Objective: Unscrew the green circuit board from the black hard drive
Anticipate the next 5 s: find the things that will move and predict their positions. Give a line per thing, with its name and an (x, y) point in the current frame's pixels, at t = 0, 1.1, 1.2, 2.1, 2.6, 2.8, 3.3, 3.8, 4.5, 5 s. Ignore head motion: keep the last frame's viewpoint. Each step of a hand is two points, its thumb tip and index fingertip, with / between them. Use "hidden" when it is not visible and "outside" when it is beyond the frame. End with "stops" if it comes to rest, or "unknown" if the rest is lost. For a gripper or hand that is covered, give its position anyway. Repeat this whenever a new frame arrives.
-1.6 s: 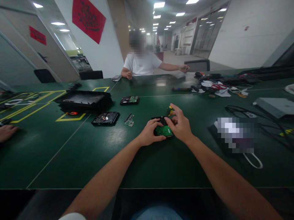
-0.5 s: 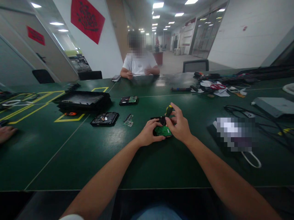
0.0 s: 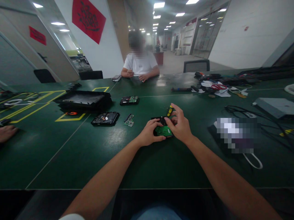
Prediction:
right hand: (167, 119)/(172, 103) (167, 119)/(171, 104) (167, 119)/(172, 103) (166, 118)/(172, 104) (165, 118)/(167, 114) (165, 118)/(168, 113) (168, 115)/(166, 114) (168, 115)/(168, 112) (174, 110)/(168, 109) (176, 109)/(169, 107)

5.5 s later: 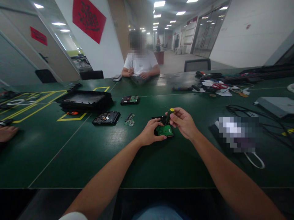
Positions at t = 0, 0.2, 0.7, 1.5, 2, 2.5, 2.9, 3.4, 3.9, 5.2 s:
right hand: (170, 114)/(171, 112) (170, 115)/(171, 112) (170, 114)/(170, 109) (176, 109)/(173, 109) stops

